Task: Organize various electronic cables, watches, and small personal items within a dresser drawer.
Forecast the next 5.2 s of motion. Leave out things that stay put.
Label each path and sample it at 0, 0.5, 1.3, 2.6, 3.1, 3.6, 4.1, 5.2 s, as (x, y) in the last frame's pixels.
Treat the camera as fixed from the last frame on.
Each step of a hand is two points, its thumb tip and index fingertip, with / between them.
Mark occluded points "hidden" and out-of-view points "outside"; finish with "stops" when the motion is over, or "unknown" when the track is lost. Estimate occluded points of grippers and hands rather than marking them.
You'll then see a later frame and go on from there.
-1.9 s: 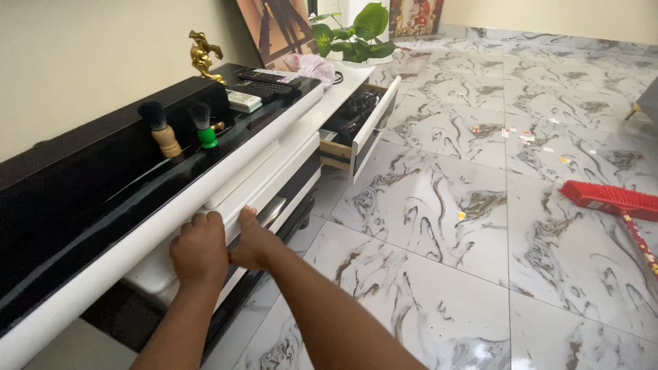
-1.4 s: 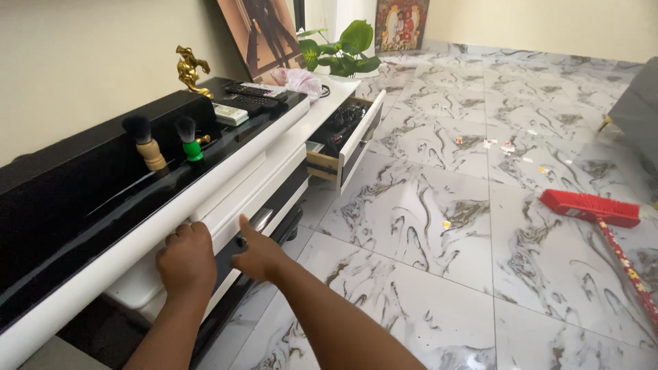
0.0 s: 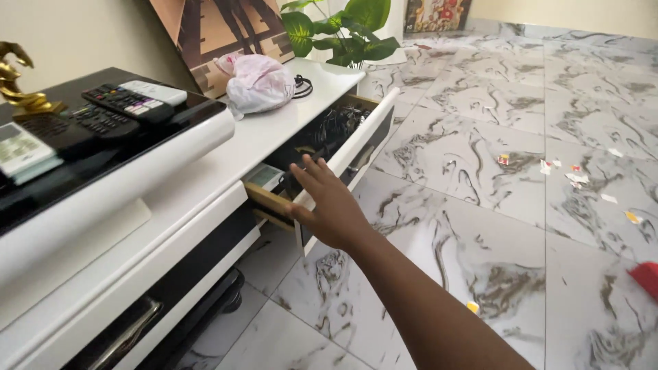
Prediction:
right hand: (289, 210)/(296, 165) (320, 105)/(333, 112) outside/(297, 16) outside/(438, 12) (336, 40)/(335, 77) (310, 144)/(312, 135) (323, 162)/(320, 148) (326, 130)/(338, 122)

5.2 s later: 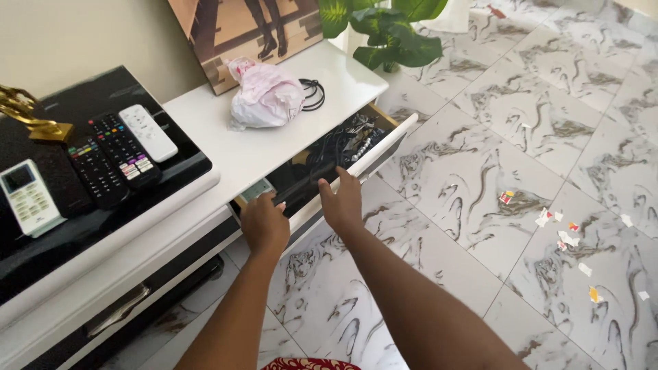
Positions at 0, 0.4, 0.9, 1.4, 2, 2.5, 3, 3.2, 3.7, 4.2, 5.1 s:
black hair styling iron with wrapped cord: (311, 188) (302, 201) (297, 240) (353, 283) (355, 273) (350, 270) (346, 266) (338, 266) stops
black ribbed power bank: hidden hidden hidden (288, 190) (288, 190) (288, 190) (288, 190) (288, 190) (288, 176) (286, 176) (333, 213)
left hand: (283, 205)/(273, 200) (266, 226)/(257, 224) (251, 309)/(243, 301) (309, 357)/(304, 342) (325, 310)/(323, 303) (329, 293)/(328, 287) (319, 286)/(312, 283) (323, 260)/(322, 258) (284, 182)/(277, 185) (280, 185)/(283, 188) (294, 206)/(294, 202)
right hand: (321, 181)/(338, 169) (311, 197)/(319, 198) (297, 251)/(291, 243) (337, 308)/(340, 297) (351, 280)/(350, 283) (348, 286)/(347, 274) (342, 259)/(343, 260) (339, 214)/(344, 211) (285, 193)/(301, 176) (287, 189)/(301, 194) (374, 211)/(367, 222)

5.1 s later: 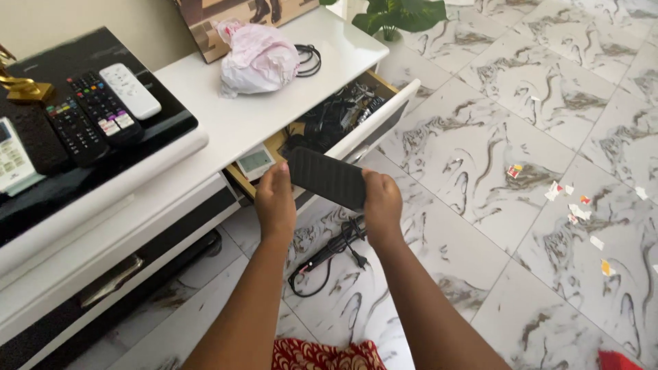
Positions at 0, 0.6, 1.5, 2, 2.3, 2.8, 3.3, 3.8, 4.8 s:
black ribbed power bank: (327, 178) (342, 272) (347, 277) (352, 275) stops
left hand: (284, 166)/(285, 165) (315, 267)/(314, 293) (342, 246)/(330, 246) (318, 134)/(321, 130) (317, 132)/(305, 119) (329, 124)/(309, 118) (320, 122)/(315, 130) (315, 120)/(310, 134) (327, 114)/(315, 114)
right hand: (370, 170)/(363, 185) (366, 248)/(374, 253) (358, 256)/(366, 259) (358, 118)/(365, 110) (327, 102)/(338, 101) (313, 110)/(331, 121) (321, 121)/(328, 127) (317, 115)/(329, 123) (336, 119)/(336, 118)

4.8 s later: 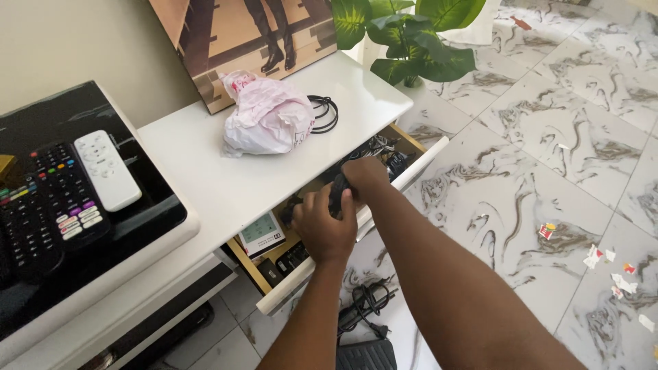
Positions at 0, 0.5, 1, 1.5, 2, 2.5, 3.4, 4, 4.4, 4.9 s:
black power adapter with bundled cables: (337, 191) (364, 195) (406, 298) (383, 345) (375, 347) (378, 321) (368, 304) stops
bundle of black cables: (364, 152) (364, 152) (364, 152) (364, 152) (364, 152) (364, 152) (364, 152) (335, 175) (330, 180) (324, 184)
left hand: (348, 193)/(332, 188) (360, 202)/(357, 208) (415, 336)/(404, 333) (360, 345)/(365, 351) (353, 336)/(361, 354) (370, 325)/(365, 328) (363, 236)/(369, 231) (331, 186)/(317, 177) (327, 179)/(310, 179) (326, 180)/(309, 179)
right hand: (354, 185)/(355, 183) (377, 194)/(385, 190) (439, 292)/(428, 292) (418, 344)/(412, 345) (407, 345)/(401, 339) (405, 311)/(393, 335) (385, 224)/(393, 206) (330, 185)/(347, 158) (325, 173)/(341, 141) (328, 181)/(333, 170)

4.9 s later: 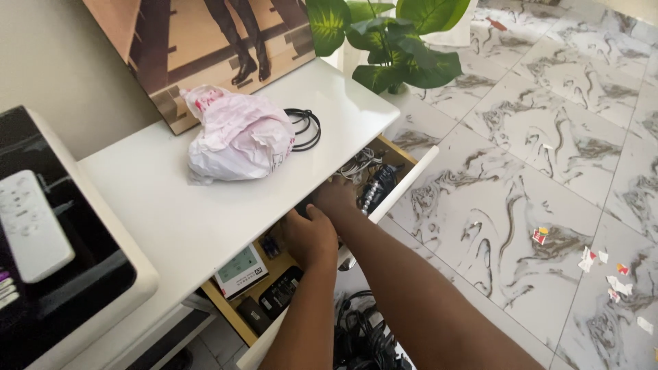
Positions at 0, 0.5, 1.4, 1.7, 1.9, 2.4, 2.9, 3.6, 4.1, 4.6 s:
bundle of black cables: (308, 206) (316, 195) (417, 325) (422, 362) (412, 353) (408, 339) stops
bundle of white and grey AV cables: (358, 164) (358, 164) (358, 164) (358, 164) (358, 164) (358, 164) (358, 164) (342, 184) (339, 182) (337, 181)
left hand: (311, 206)/(291, 205) (310, 202)/(310, 207) (427, 349)/(407, 328) (424, 356)/(404, 338) (416, 348)/(401, 336) (413, 336)/(405, 316) (351, 231)/(350, 221) (344, 200)/(320, 188) (340, 189)/(324, 172) (335, 188)/(320, 180)
right hand: (312, 202)/(318, 189) (325, 226)/(322, 195) (414, 339)/(444, 330) (425, 343)/(426, 361) (416, 338)/(425, 356) (407, 282)/(418, 265) (348, 223)/(356, 200) (334, 179)/(342, 148) (341, 177)/(349, 153) (344, 175)/(352, 161)

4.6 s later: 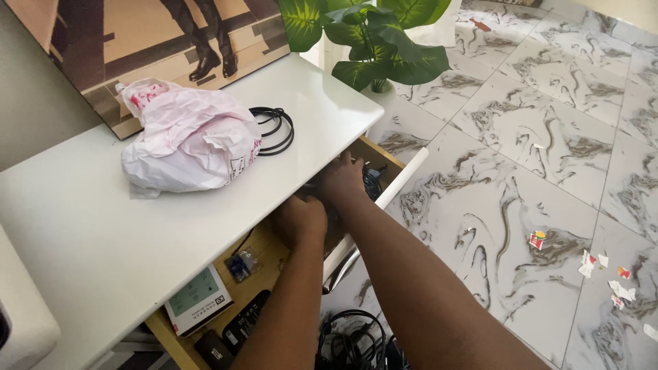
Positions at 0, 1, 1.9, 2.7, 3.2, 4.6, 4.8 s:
bundle of white and grey AV cables: (314, 189) (316, 224) outside outside outside stops
small black charger with coiled cord: (371, 183) (371, 183) (371, 183) (371, 183) (371, 183) (317, 213) (328, 252)
string of pearly beads: (391, 284) (391, 284) (391, 284) (391, 284) (391, 284) (290, 211) (301, 221)
left hand: (309, 198)/(292, 190) (307, 232)/(297, 221) outside outside (319, 321)/(321, 294) (286, 246)/(290, 254) (297, 249)/(299, 249)
right hand: (321, 183)/(330, 166) (331, 240)/(325, 225) outside outside (369, 301)/(372, 283) (310, 243)/(315, 201) (310, 292)/(317, 242)

